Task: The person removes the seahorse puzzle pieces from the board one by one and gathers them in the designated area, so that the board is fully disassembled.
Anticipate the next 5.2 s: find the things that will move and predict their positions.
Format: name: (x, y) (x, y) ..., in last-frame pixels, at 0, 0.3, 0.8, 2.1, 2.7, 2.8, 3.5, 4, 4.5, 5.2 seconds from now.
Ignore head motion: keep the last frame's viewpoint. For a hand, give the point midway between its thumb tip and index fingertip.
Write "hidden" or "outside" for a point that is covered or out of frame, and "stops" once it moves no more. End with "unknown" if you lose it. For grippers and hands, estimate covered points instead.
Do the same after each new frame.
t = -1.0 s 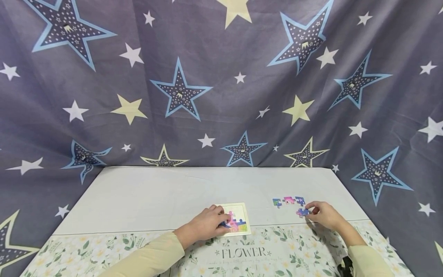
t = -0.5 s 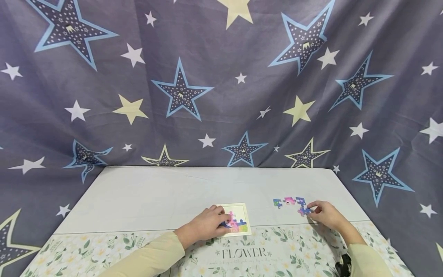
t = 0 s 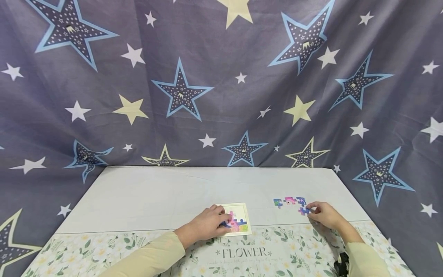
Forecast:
right hand: (302, 211) (302, 210) (302, 210) (297, 209) (283, 208) (281, 208) (266, 207) (256, 208) (248, 210) (238, 213)

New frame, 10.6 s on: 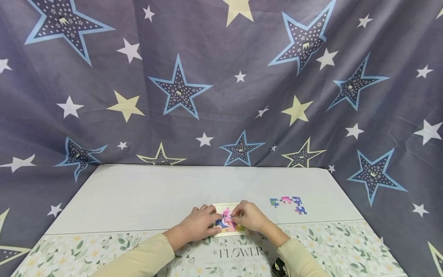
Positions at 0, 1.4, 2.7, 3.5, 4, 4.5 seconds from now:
pink puzzle piece: (228, 215) (239, 215) (257, 213) (265, 213) (272, 212) (279, 211)
right hand: (228, 217) (240, 217) (256, 215) (264, 215) (270, 213) (278, 213)

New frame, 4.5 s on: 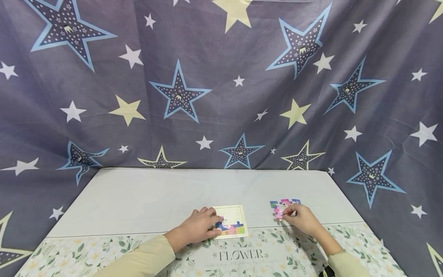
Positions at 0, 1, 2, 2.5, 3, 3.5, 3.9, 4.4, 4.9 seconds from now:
pink puzzle piece: (279, 213) (287, 214) stops
right hand: (278, 215) (286, 216) (287, 216) (288, 215) (288, 215) (288, 214) (287, 213) (278, 210) (261, 209)

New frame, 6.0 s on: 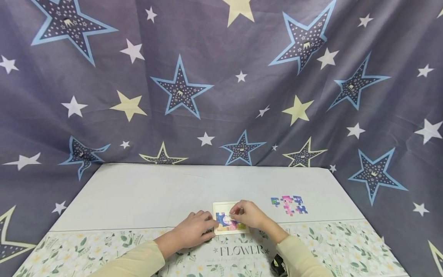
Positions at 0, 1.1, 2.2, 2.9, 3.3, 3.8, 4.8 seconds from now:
blue and white puzzle piece: (221, 218) (222, 219) (222, 218) (222, 217) (222, 216) (225, 215) (240, 213)
right hand: (226, 215) (223, 216) (222, 216) (222, 214) (222, 213) (227, 212) (241, 212)

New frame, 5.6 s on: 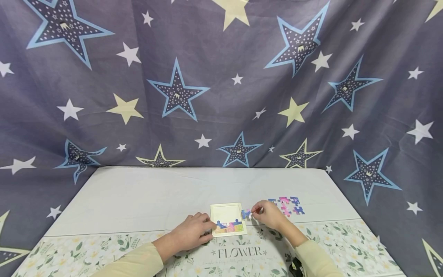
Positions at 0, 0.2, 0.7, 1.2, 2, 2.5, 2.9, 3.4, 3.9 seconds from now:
blue and white puzzle piece: (246, 215) (248, 215) (256, 214) (263, 213) (273, 212) stops
right hand: (248, 213) (250, 213) (257, 213) (264, 212) (274, 211) stops

